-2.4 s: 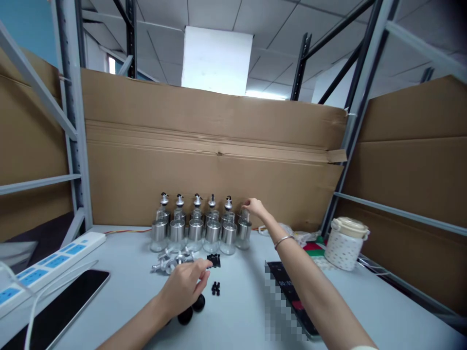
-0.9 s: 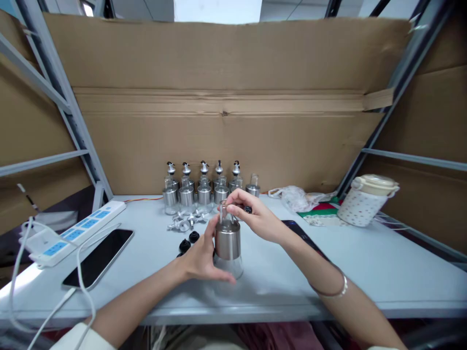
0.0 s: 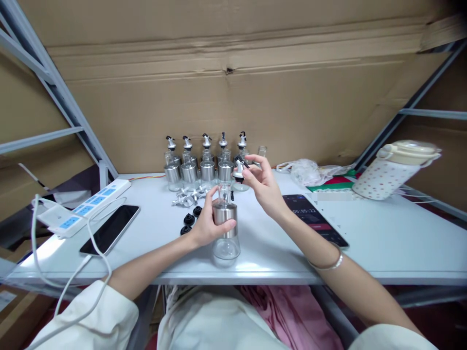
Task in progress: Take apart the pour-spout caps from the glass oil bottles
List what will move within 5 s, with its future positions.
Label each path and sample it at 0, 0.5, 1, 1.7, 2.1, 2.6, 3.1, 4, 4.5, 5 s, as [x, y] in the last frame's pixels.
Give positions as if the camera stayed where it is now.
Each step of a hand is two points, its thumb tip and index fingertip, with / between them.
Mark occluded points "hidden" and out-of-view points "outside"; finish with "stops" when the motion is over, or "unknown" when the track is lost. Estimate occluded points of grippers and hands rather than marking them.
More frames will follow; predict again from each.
glass oil bottle with steel sleeve: [225, 223] [227, 226] [226, 225] [227, 229] [244, 202] [269, 184] [283, 157] [266, 157] [255, 158] [255, 158]
assembled silver and black pour-spout cap: [239, 171] [230, 180] [226, 177] [227, 185] [261, 155] [279, 156] [289, 131] [270, 136] [258, 139] [258, 139]
left hand: [237, 221]/[220, 188] [238, 228]/[225, 190] [236, 227]/[222, 189] [238, 235]/[223, 190] [218, 214]/[219, 190] [181, 178]/[179, 168] [182, 178]/[181, 168] [180, 179]/[179, 172] [190, 185]/[191, 187] [197, 191]/[199, 193]
right hand: [243, 169]/[246, 160] [236, 175]/[233, 175] [222, 202]/[220, 177] [226, 204]/[225, 191] [256, 172]/[258, 160] [272, 166]/[284, 153] [285, 140]/[286, 120] unknown

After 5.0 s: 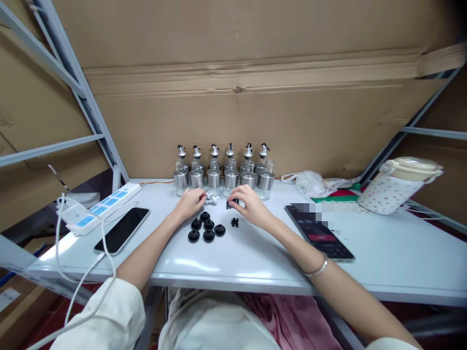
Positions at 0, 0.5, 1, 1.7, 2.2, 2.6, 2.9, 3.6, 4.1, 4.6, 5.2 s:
silver spout body: hidden hidden [211, 198] [224, 199] [226, 201] [228, 200] [226, 197] [229, 198] stops
left hand: [205, 197]/[206, 199] [203, 198]/[203, 199] [210, 197]/[208, 199] [222, 202]/[220, 204] [224, 206]/[227, 198] [225, 209]/[227, 201] [223, 208]/[226, 200] [226, 212]/[229, 202] [227, 213]/[230, 204] [225, 211]/[230, 202] [224, 209]/[229, 200]
right hand: [229, 201]/[228, 204] [233, 200]/[231, 201] [233, 198]/[232, 199] [228, 203]/[228, 200] [234, 197]/[229, 196] [233, 197]/[229, 191] [243, 216]/[239, 217] [238, 199]/[236, 199] [234, 197]/[236, 198] [235, 196]/[232, 198] [234, 196]/[234, 193]

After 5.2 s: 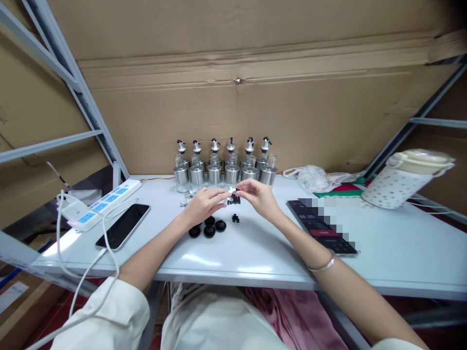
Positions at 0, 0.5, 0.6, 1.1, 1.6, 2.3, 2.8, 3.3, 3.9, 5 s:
round black stopper: hidden hidden hidden hidden [205, 212] [206, 213] [221, 201] [224, 203] [228, 199] [227, 198]
left hand: [225, 205]/[230, 195] [227, 206]/[231, 196] [227, 206]/[231, 195] [229, 210]/[233, 198] [213, 194]/[213, 196] [213, 206]/[206, 209] [219, 193]/[215, 200] [221, 195]/[218, 201] [222, 199]/[227, 196] [222, 202]/[224, 201]
right hand: [235, 192]/[235, 188] [236, 191]/[237, 186] [238, 188]/[239, 188] [237, 187]/[228, 190] [237, 187]/[232, 194] [238, 187]/[233, 194] [237, 187]/[232, 195] [238, 186]/[233, 193] [243, 179]/[238, 186] [244, 179]/[239, 183]

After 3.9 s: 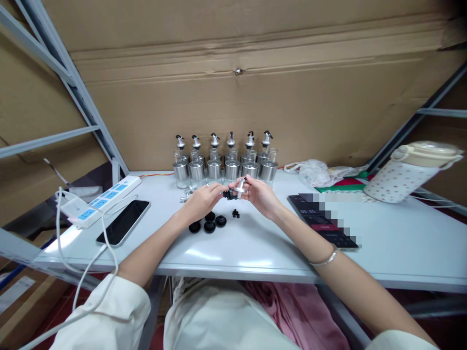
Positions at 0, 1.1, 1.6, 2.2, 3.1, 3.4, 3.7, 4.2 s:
silver spout body: [240, 187] [237, 183] [235, 184] [233, 186] [230, 192] stops
left hand: [222, 195]/[227, 192] [222, 198]/[224, 197] [221, 198]/[223, 195] [221, 198]/[223, 196] [218, 207]/[230, 194] stops
right hand: [243, 174]/[238, 182] [244, 174]/[239, 178] [242, 176]/[237, 180] [241, 177]/[236, 182] [236, 183]/[230, 187] stops

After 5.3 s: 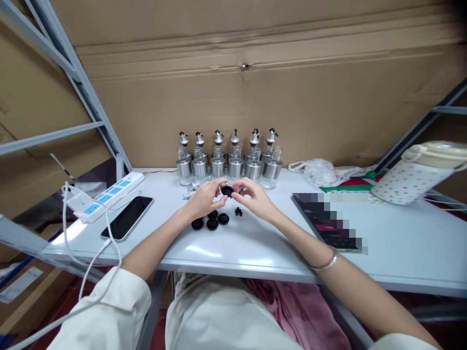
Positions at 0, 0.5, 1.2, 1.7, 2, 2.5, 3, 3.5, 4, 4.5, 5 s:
round black stopper: [227, 191] [229, 189] [227, 193] [226, 199] [227, 199] [228, 192] [224, 192] [218, 194] [219, 195] stops
black spout lever: hidden hidden hidden hidden hidden hidden hidden [247, 200] [243, 191] [233, 186] [232, 186]
left hand: [224, 197]/[228, 183] [226, 196]/[224, 193] [222, 200]/[219, 200] [224, 206]/[217, 204] [224, 206]/[217, 205] [223, 197]/[224, 193] [224, 194]/[232, 188] [215, 198]/[228, 180] [217, 200]/[229, 184] [220, 202]/[232, 180] [220, 202]/[232, 179]
right hand: [231, 195]/[231, 189] [230, 196]/[233, 188] [231, 201]/[227, 191] [234, 207]/[231, 200] [233, 206]/[233, 202] [233, 197]/[232, 190] [244, 185]/[236, 184] [251, 201]/[248, 205] [248, 195]/[247, 197] [237, 189]/[242, 193] [236, 192]/[240, 195]

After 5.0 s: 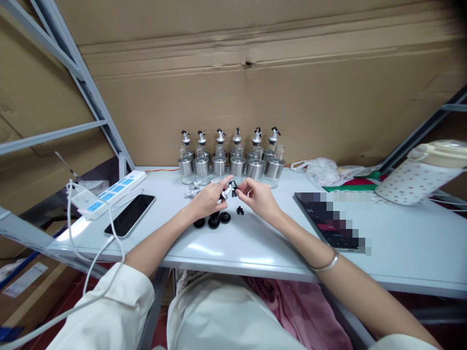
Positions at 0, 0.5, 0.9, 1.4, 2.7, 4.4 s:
silver spout body: [227, 192] [225, 191] [226, 192] [227, 193] [227, 194] [236, 186]
round black stopper: [223, 196] [221, 197] [222, 198] [223, 199] [223, 199] [233, 192]
black spout lever: [234, 185] [231, 184] [233, 186] [234, 188] [232, 189] [242, 178]
left hand: [222, 200]/[234, 177] [222, 199]/[233, 181] [221, 201]/[233, 183] [221, 201]/[233, 184] [221, 202]/[234, 185] [190, 174]/[181, 163]
right hand: [238, 191]/[242, 193] [234, 195]/[237, 199] [236, 189]/[237, 192] [234, 192]/[231, 196] [232, 197]/[230, 195] [238, 183]/[237, 184]

